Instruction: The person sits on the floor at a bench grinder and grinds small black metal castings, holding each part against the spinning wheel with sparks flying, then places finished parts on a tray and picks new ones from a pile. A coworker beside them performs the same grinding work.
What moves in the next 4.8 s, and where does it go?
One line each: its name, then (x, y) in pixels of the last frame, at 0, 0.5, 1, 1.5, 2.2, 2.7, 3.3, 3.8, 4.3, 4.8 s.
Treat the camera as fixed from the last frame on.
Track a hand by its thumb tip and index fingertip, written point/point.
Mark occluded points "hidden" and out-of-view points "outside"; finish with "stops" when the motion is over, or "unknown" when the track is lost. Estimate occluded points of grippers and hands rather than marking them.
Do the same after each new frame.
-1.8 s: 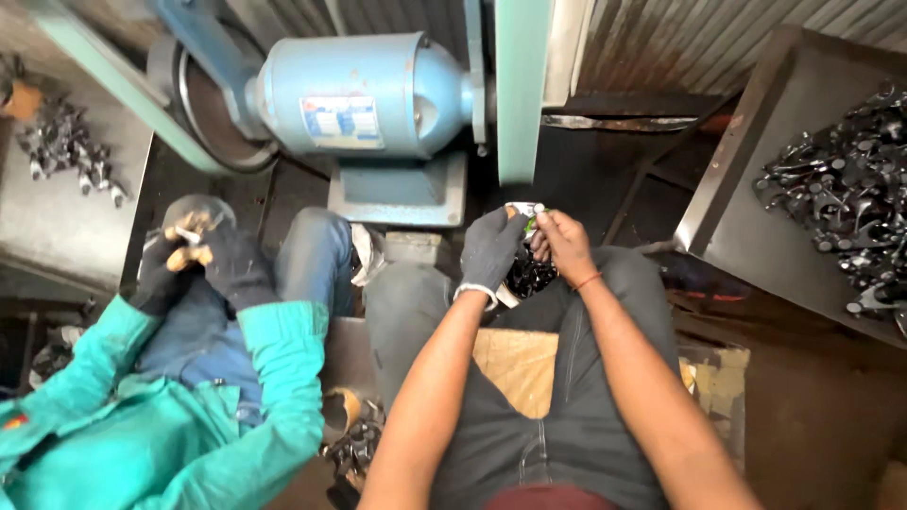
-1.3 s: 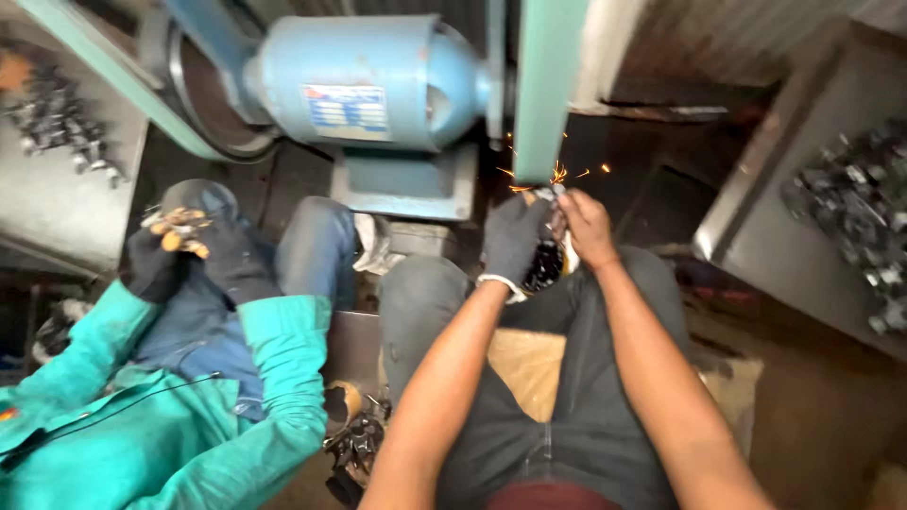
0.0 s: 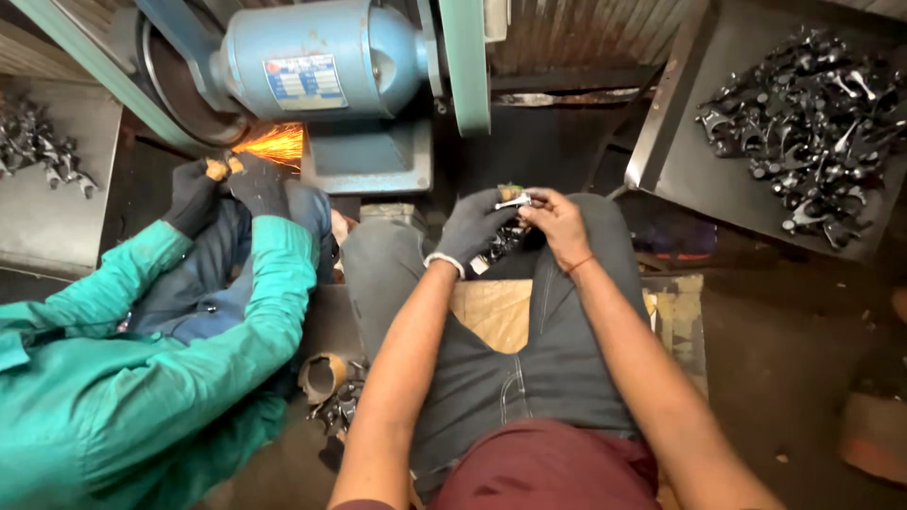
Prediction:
small forked metal casting: (514, 201) (498, 173) (488, 156) hidden hidden hidden hidden hidden hidden hidden
small forked metal casting: hidden hidden hidden hidden (684, 167) (524, 198) (523, 200) (495, 171) (497, 157) (516, 171)
left hand: (516, 208)/(515, 193) (496, 179)/(505, 182) (485, 155)/(488, 169) (500, 191)/(492, 194) (525, 227)/(522, 223) (521, 201)/(528, 199) (516, 200)/(521, 190) (490, 175)/(496, 179) (490, 157)/(495, 170) (502, 175)/(505, 170)
right hand: (522, 208)/(523, 193) (511, 185)/(510, 199) (497, 155)/(493, 170) (636, 127)/(649, 114) (680, 162)/(696, 143) (522, 207)/(545, 172) (530, 215)/(542, 199) (513, 180)/(509, 192) (508, 159)/(504, 173) (521, 180)/(522, 178)

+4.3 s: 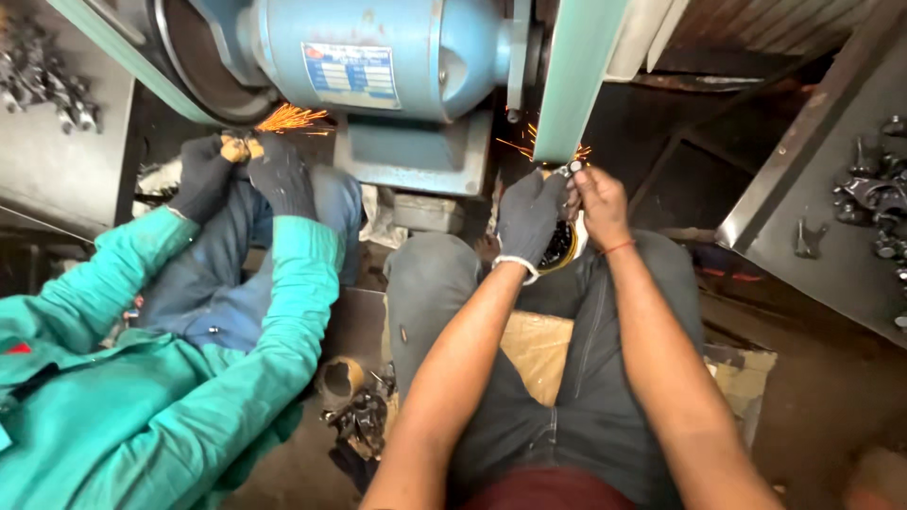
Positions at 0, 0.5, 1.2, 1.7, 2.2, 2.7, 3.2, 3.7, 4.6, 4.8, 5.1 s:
small forked metal casting: (565, 170) (588, 199) hidden hidden hidden hidden hidden hidden hidden hidden hidden
small forked metal casting: (808, 238) (808, 238) (804, 232) (601, 254) (590, 224) (559, 170) hidden hidden hidden hidden hidden
small forked metal casting: hidden hidden hidden hidden hidden hidden hidden hidden hidden (812, 196) (608, 240)
left hand: (559, 176)/(561, 190) (572, 206)/(576, 196) (598, 254)/(591, 240) (594, 259)/(602, 260) (575, 228)/(586, 221) (551, 179)/(550, 185) (560, 219)/(546, 216) (590, 240)/(578, 234) (589, 272)/(577, 267) (618, 257)/(608, 257) (594, 244)/(604, 247)
right hand: (576, 170)/(567, 183) (591, 210)/(592, 206) (782, 228)/(812, 213) (615, 248)/(618, 234) (594, 233)/(587, 240) (565, 170)/(557, 186) (705, 180)/(718, 171) (853, 113)/outside (785, 202)/(809, 191) (783, 190)/(815, 178) (599, 242)/(623, 212)

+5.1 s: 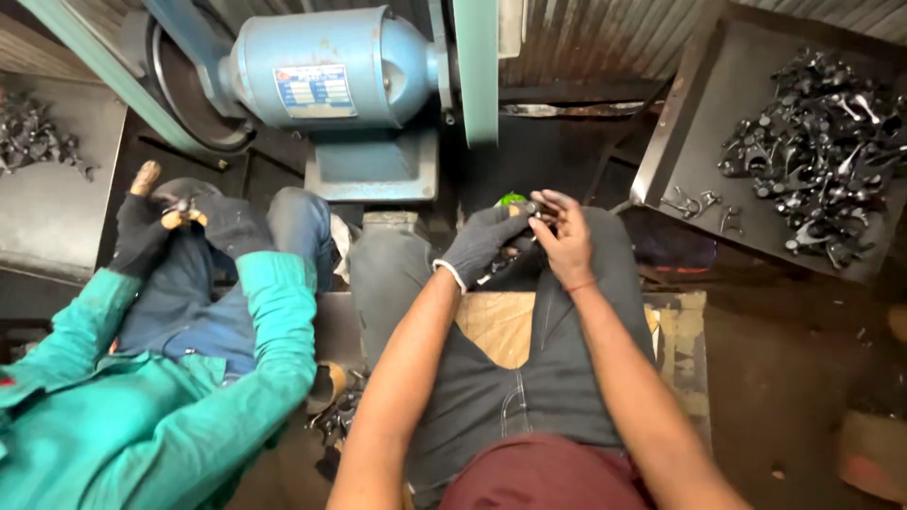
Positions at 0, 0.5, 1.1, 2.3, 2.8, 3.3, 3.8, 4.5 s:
small forked metal casting: (540, 214) (525, 205) (490, 177) hidden hidden hidden hidden hidden
small forked metal casting: (682, 203) (682, 203) (682, 203) (690, 198) (534, 221) (499, 181) (497, 158) hidden
left hand: (527, 214)/(536, 218) (514, 205)/(522, 199) (488, 178)/(487, 191) (531, 218)/(525, 219) (522, 217)/(527, 217) (494, 190)/(500, 191) (492, 167)/(494, 181) (535, 213)/(529, 212)
right hand: (535, 221)/(549, 192) (530, 214)/(533, 214) (502, 185)/(498, 201) (681, 202)/(702, 189) (527, 229)/(544, 208) (510, 196)/(509, 209) (507, 167)/(501, 179) (698, 189)/(722, 185)

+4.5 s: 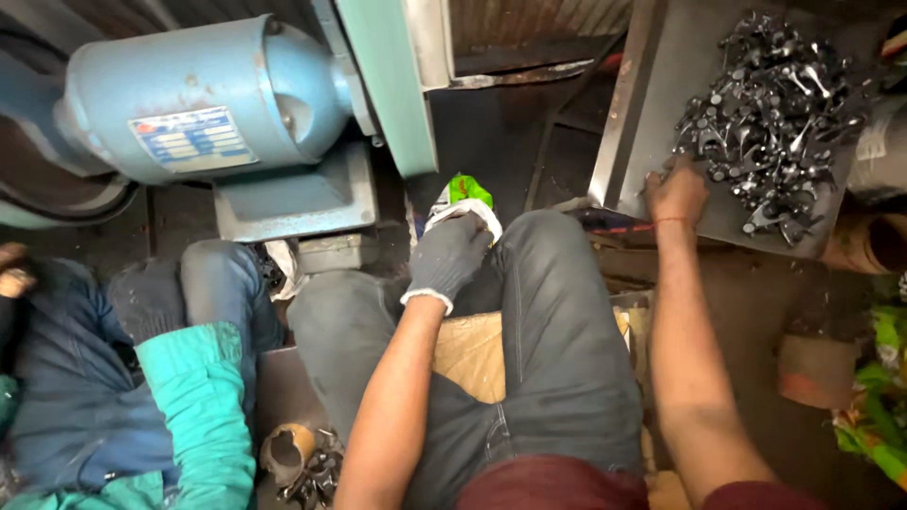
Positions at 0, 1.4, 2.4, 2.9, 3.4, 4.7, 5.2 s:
small forked metal casting: (662, 176) (462, 215) hidden hidden hidden hidden hidden
left hand: (488, 231)/(482, 227) (451, 220)/(461, 216) (447, 220)/(440, 218) (521, 226)/(520, 210) unknown
right hand: (650, 168)/(674, 160) (477, 224)/(476, 232) (598, 172)/(604, 170) (650, 159)/(669, 149) (362, 187)/(371, 185) (557, 173)/(561, 168) (733, 189)/(777, 195)

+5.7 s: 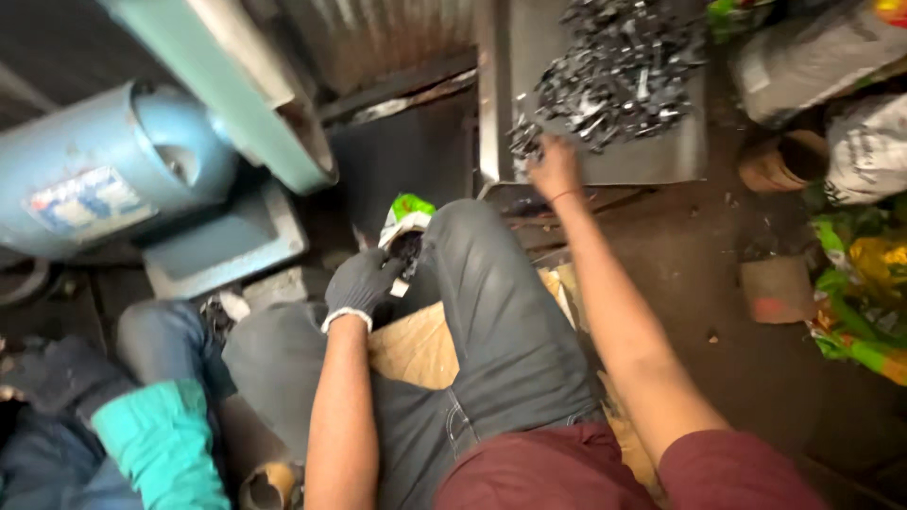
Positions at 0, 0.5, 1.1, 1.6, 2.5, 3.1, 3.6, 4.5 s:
small forked metal casting: hidden (541, 126) (409, 237) (403, 236) (351, 198) hidden hidden hidden
small forked metal casting: hidden hidden hidden hidden hidden hidden (493, 124) (381, 221)
left hand: (401, 263)/(393, 264) (413, 246)/(406, 246) (405, 248)/(399, 226) (396, 246)/(401, 238) (343, 206)/(353, 212) (364, 233)/(363, 237) (395, 227)/(388, 210) (368, 231)/(360, 201)
right hand: (527, 157)/(538, 139) (531, 127)/(545, 119) (419, 227)/(417, 224) (421, 246)/(422, 230) (363, 193)/(370, 211) (505, 118)/(523, 120) (490, 129)/(502, 113) (401, 227)/(401, 228)

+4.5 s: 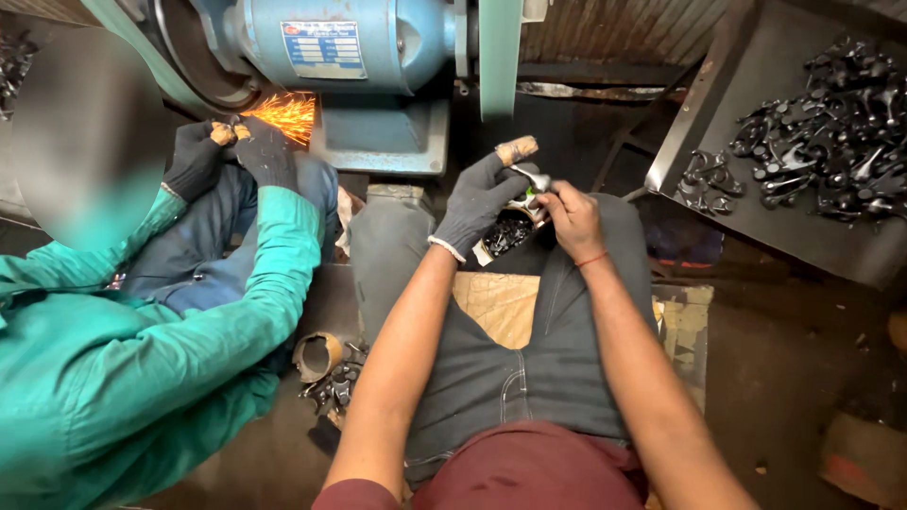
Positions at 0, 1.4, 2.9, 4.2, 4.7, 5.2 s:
small forked metal casting: hidden hidden (720, 194) (533, 171) (508, 150) (504, 175)
left hand: (524, 179)/(527, 150) (515, 163)/(520, 155) (551, 200)/(540, 197) (522, 174)/(526, 172) (497, 150)/(498, 159) (507, 173)/(500, 180)
right hand: (544, 192)/(543, 194) (539, 185)/(538, 189) (704, 192)/(719, 182) (551, 183)/(541, 192) (519, 155)/(512, 169) (594, 173)/(600, 165)

